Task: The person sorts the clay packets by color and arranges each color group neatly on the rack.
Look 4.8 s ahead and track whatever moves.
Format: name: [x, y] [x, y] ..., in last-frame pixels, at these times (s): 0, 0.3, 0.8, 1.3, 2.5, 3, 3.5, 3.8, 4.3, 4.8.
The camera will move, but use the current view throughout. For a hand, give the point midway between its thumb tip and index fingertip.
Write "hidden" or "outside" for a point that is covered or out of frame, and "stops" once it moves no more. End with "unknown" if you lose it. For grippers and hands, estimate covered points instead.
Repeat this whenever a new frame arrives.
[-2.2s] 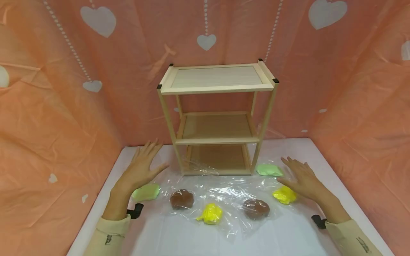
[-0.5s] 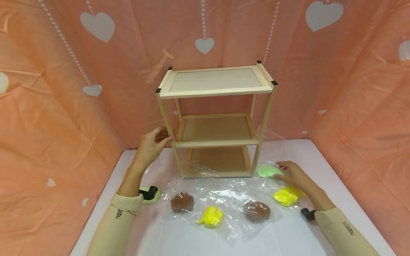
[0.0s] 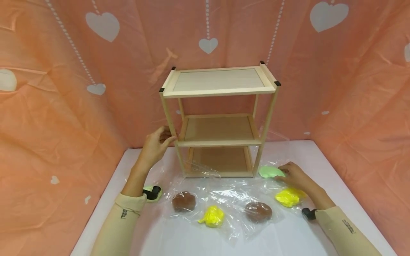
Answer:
light green clay packet: [272, 172] [272, 173] [276, 170] [286, 162] [302, 141] [311, 126] [321, 107] [324, 94] [323, 72] [320, 52]
right hand: [274, 176] [274, 176] [279, 173] [290, 166] [309, 147] [318, 130] [330, 111] [333, 97] [332, 75] [328, 55]

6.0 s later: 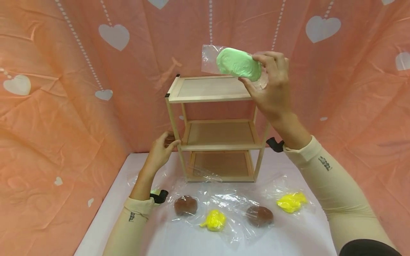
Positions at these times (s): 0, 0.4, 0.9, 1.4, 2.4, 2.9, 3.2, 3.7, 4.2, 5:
light green clay packet: [239, 64] [224, 68] [210, 75] [203, 77] [198, 85] stops
right hand: [243, 67] [229, 71] [214, 77] [207, 79] [202, 86] [203, 87] [202, 87] [200, 87] [210, 79] [233, 110]

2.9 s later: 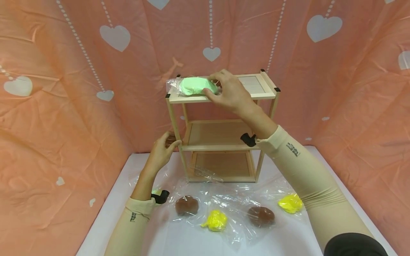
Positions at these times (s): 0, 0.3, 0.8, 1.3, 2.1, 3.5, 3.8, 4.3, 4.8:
left hand: [178, 139] [178, 139] [178, 139] [178, 139] [178, 139] [177, 144] [173, 150] [160, 164] [150, 182]
right hand: [203, 87] [202, 87] [201, 87] [210, 80] [233, 110] [265, 132] [270, 132] [266, 134] [264, 136]

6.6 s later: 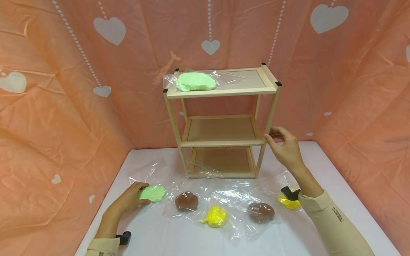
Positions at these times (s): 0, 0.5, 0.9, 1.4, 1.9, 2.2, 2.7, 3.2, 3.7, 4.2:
light green clay packet: [152, 193] [152, 193] [151, 193] [151, 189] [147, 180] [142, 172] [136, 159] [121, 136] [115, 120] [116, 106]
left hand: [147, 195] [147, 195] [147, 194] [145, 189] [140, 180] [136, 172] [129, 161] [113, 138] [106, 122] [108, 107]

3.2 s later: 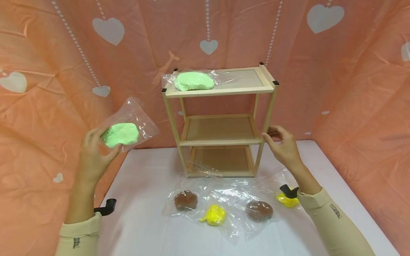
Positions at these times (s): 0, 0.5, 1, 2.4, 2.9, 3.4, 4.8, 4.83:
light green clay packet: [120, 135] [114, 119] [116, 105] [181, 78] [198, 76] [215, 74] [235, 72] [235, 72]
left hand: [113, 138] [106, 121] [107, 106] [172, 78] [191, 76] [208, 72] [229, 70] [229, 70]

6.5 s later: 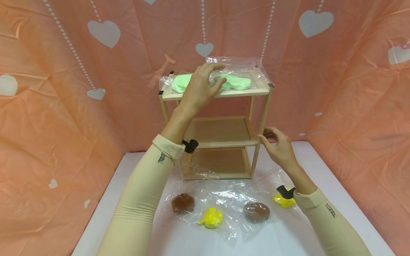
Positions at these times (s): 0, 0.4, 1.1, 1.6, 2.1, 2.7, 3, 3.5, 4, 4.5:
left hand: [223, 73] [216, 76] [201, 99] [193, 127] [185, 155] [180, 178] [177, 184] [177, 197] [177, 203] [178, 205]

